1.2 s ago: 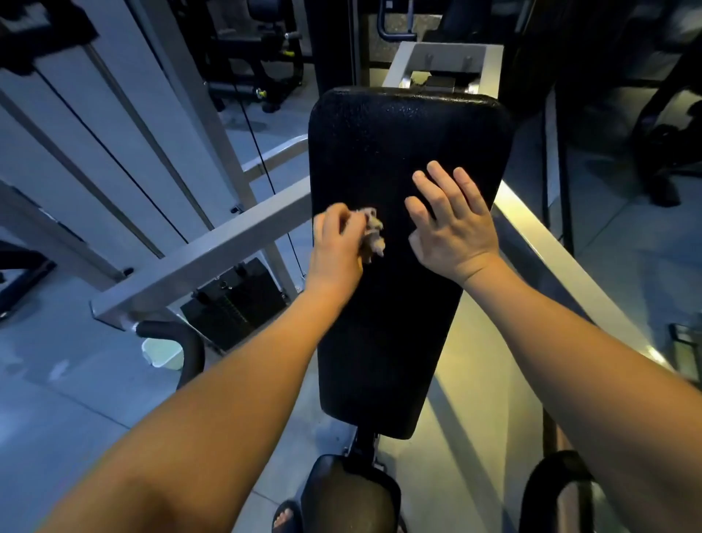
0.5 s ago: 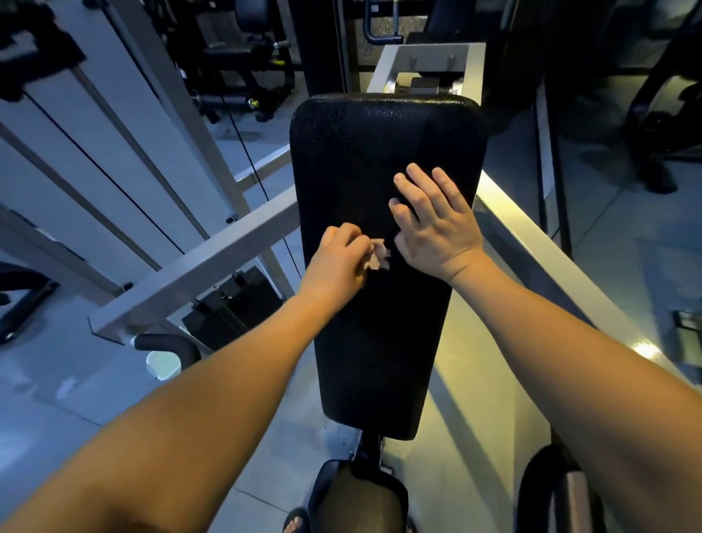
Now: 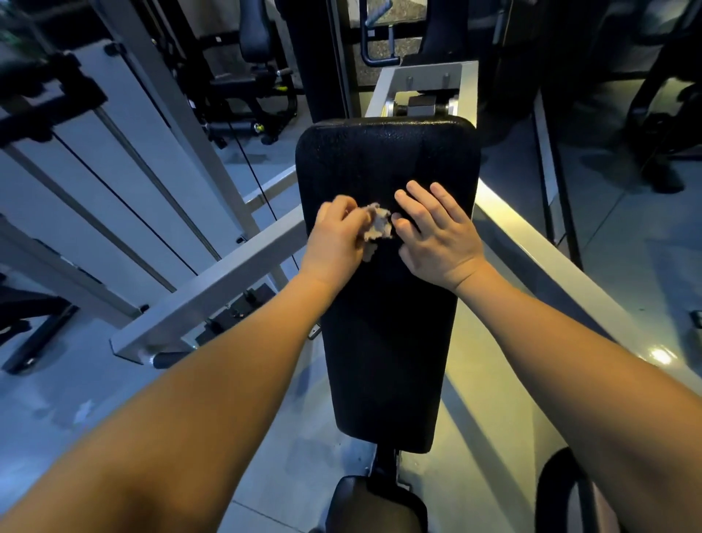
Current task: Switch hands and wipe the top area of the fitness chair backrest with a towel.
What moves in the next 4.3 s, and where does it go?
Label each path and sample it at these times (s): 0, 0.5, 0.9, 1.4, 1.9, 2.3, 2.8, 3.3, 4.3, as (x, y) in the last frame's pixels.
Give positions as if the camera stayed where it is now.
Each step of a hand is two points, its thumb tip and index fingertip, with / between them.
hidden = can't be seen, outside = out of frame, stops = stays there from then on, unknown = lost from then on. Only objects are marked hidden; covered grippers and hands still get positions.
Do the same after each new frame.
small grey towel: (376, 227) (407, 173) (430, 104) (435, 166) (438, 252) (371, 342) (209, 394) (91, 414) (148, 302)
left hand: (361, 234)/(360, 224) (385, 192)/(395, 167) (409, 121)/(414, 109) (421, 170)/(424, 151) (423, 280)/(429, 265) (361, 324)/(369, 310) (187, 358)/(196, 372) (66, 367)/(82, 382) (131, 269)/(132, 276)
right hand: (404, 234)/(401, 215) (449, 245)/(441, 215) (457, 256)/(445, 224) (463, 261)/(460, 249) (465, 281)/(468, 280) (393, 319)/(395, 303) (230, 361)/(236, 381) (116, 399)/(131, 346) (161, 293)/(165, 305)

